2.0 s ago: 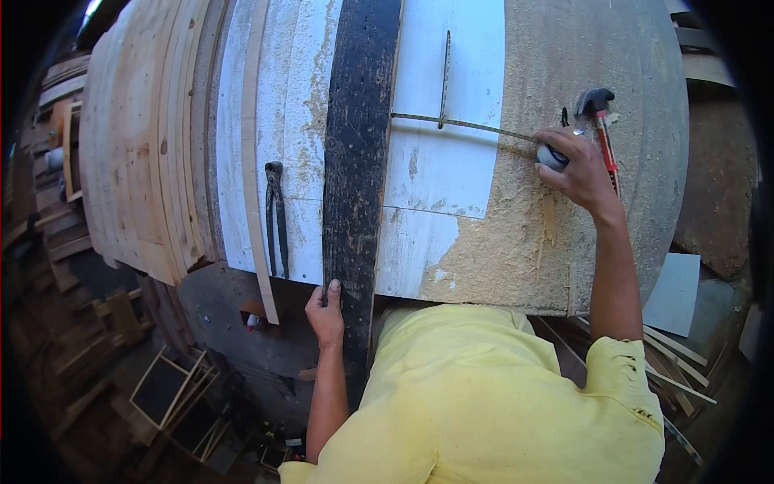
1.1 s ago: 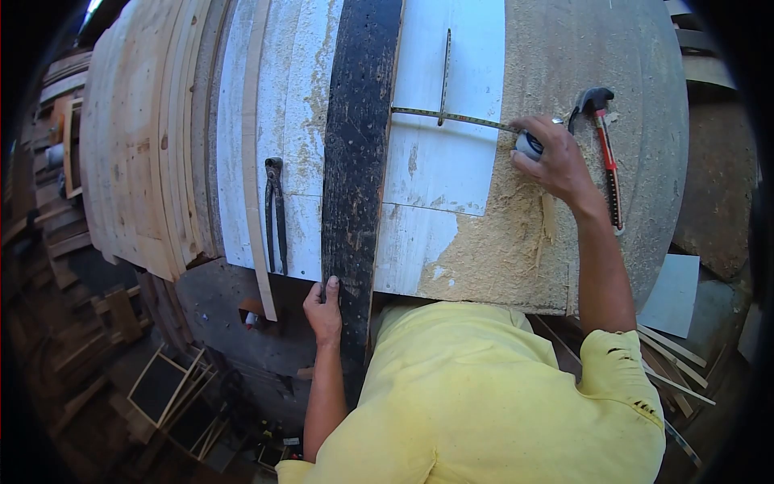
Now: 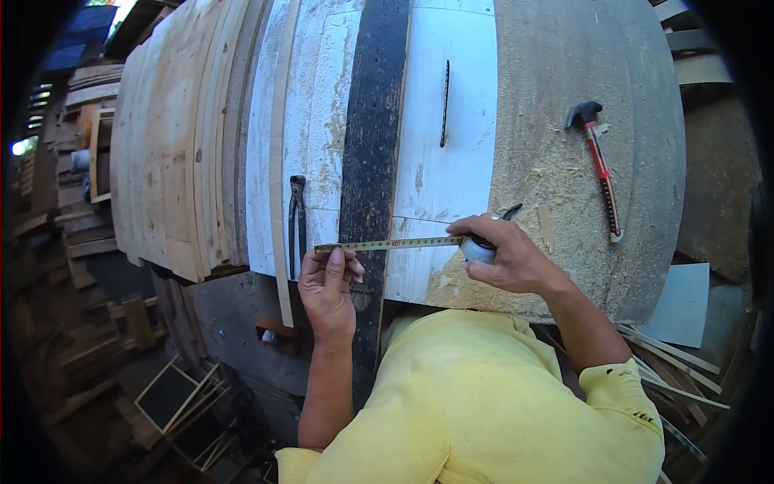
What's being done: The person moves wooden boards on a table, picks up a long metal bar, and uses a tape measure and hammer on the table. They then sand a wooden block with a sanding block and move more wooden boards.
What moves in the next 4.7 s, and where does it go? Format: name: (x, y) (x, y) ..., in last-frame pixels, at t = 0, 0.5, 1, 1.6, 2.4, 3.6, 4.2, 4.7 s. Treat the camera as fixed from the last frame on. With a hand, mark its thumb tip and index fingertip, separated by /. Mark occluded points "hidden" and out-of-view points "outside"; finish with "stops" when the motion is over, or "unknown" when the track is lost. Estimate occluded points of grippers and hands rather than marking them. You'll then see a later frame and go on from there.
tape measure: (479, 248) (451, 257) (475, 215) (471, 149) (464, 150) (458, 150) (440, 250) (453, 232)
left hand: (338, 254)/(342, 250) (378, 260)/(379, 256) (366, 268)/(364, 258) (350, 291)/(346, 296) (351, 290)/(352, 287) (350, 293)/(343, 293) (354, 245)/(369, 239) (363, 269)/(360, 251)
right hand: (473, 266)/(456, 232) (450, 277)/(427, 238) (460, 235)/(457, 208) (462, 163)/(459, 138) (453, 161)/(454, 139) (445, 162)/(453, 136) (425, 279)/(423, 232) (441, 252)/(437, 208)

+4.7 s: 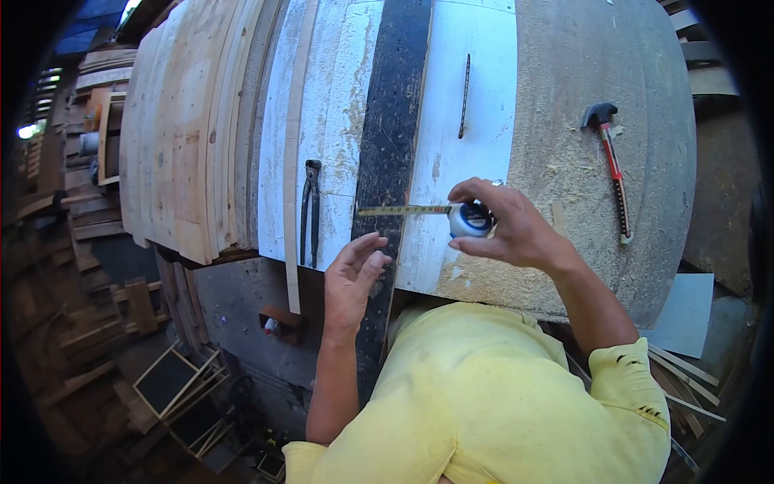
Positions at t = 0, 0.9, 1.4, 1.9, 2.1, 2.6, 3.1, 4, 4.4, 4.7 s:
tape measure: (472, 220) (496, 142) (494, 145) (494, 143) (493, 144) (494, 145) (493, 145) (524, 108) (536, 80) (524, 68)
left hand: (379, 254)/(376, 237) (363, 283)/(361, 285) stops
right hand: (459, 240)/(457, 196) (482, 154)/(480, 131) (480, 154)/(482, 133) (479, 154)/(480, 132) (478, 154)/(480, 131) (478, 155)/(480, 132) (479, 155)/(480, 132) (504, 118)/(506, 94) (520, 82)/(525, 63) (509, 72)/(511, 55)

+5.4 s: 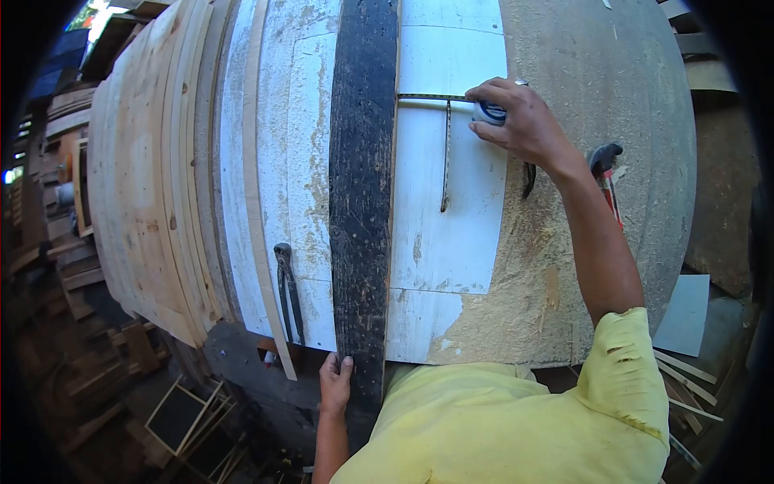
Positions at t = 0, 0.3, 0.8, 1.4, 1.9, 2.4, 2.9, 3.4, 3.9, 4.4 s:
tape measure: (490, 113) (490, 113) (491, 113) (489, 113) (489, 113) (489, 113) (488, 113) (489, 112) (490, 111) (500, 132)
right hand: (474, 123)/(475, 99) (474, 123)/(474, 99) (474, 123)/(471, 97) (472, 125)/(472, 99) (473, 123)/(472, 97) (473, 123)/(472, 98) (473, 122)/(471, 96) (473, 123)/(471, 98) (472, 124)/(471, 100) (483, 151)/(481, 122)

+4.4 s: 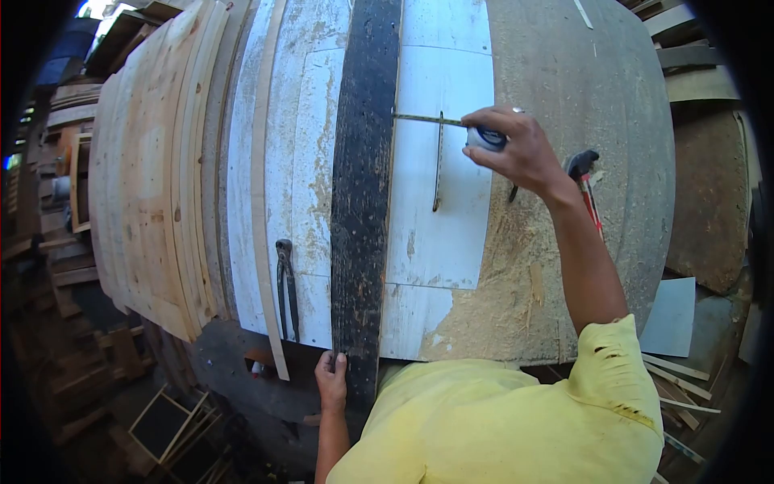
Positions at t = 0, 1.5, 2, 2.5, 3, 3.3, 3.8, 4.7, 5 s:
tape measure: (486, 139) (469, 219) (554, 272) stops
red-handled claw hammer: (590, 202) (590, 202) (590, 202) (586, 195) (462, 51) (430, 17) (428, 36) (462, 295) (411, 358)
long black plank: (359, 259) (359, 246) (379, 223) stops
left hand: (343, 353)/(345, 357) (343, 352)/(345, 357) (339, 262)/(321, 252) (393, 170)/(358, 137) (393, 171)/(358, 135) unknown
right hand: (471, 154)/(469, 130) (458, 233)/(458, 208) (546, 281)/(557, 260) (594, 230)/(603, 222) (481, 83)/(480, 43) (448, 38)/(439, 4) (447, 46)/(442, 10) (472, 344)/(467, 329) (423, 403)/(396, 396)

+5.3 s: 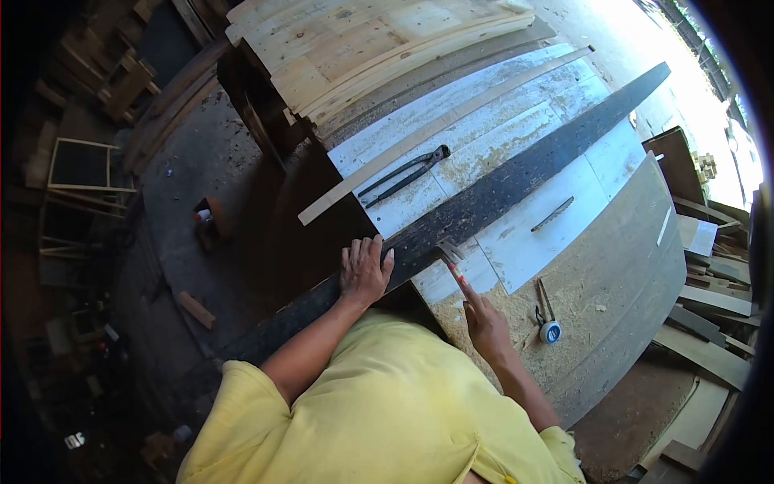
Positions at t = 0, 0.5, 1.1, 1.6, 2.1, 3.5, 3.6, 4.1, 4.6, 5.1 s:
red-handled claw hammer: (462, 282) (518, 316) (554, 397) stops
long black plank: (433, 237) (433, 237) (420, 177) (428, 170) (390, 230) (316, 324) (318, 338) (352, 331) (389, 332) (426, 333)
left hand: (391, 253)/(380, 239) (392, 255)/(381, 240) (394, 258)/(387, 238) (331, 291)/(328, 271) (209, 333)/(206, 326) (165, 395)/(165, 387) (167, 395)/(166, 387) (160, 392)/(164, 382) (136, 336)/(141, 330) (151, 272)/(155, 269)
right hand: (468, 310)/(467, 282) (515, 343)/(524, 324) (546, 413)/(559, 409) (482, 435)/(488, 435) (482, 391)/(482, 387) (222, 369)/(242, 361) (235, 368)/(254, 360) (233, 376)/(243, 364) (246, 376)/(267, 378) (243, 386)/(260, 387)

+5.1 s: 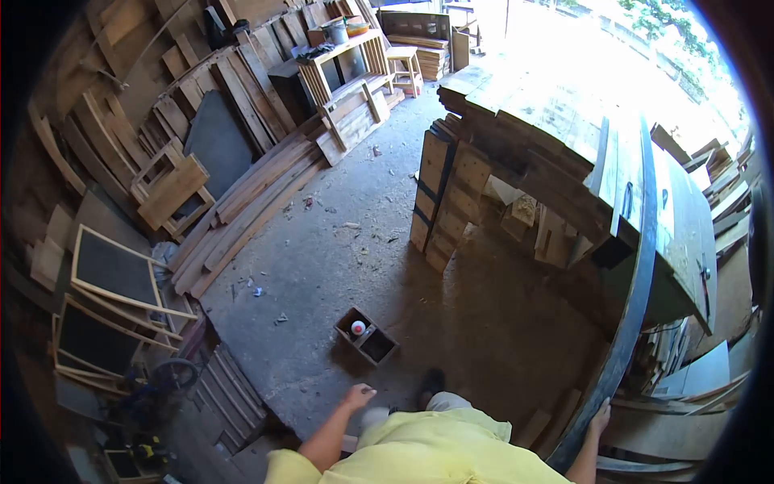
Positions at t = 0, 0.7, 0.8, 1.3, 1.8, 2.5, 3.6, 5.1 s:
long black plank: (635, 309) (661, 271) stops
bunch of wooden boards with blue stripe: (447, 203) (447, 203) (447, 203) (457, 208) (448, 206) (447, 203) (412, 213) (433, 211)
slatted wooden panel: (429, 184) (429, 184) (429, 184) (429, 184) (429, 184) (429, 184) (457, 194) (450, 169)
left hand: (377, 391)/(372, 388) (424, 167)/(426, 175) (421, 153)/(423, 160) (437, 130)/(419, 136) (446, 127)/(423, 128) (448, 125)/(431, 126) (409, 136)/(391, 135) (416, 139)/(398, 137)
right hand: (606, 399)/(603, 399) (527, 285)/(527, 291) (514, 290)/(514, 295) (519, 239)/(519, 245) (514, 168)/(516, 173) (494, 148)/(497, 154) (459, 131)/(460, 124) (433, 91)/(441, 89)

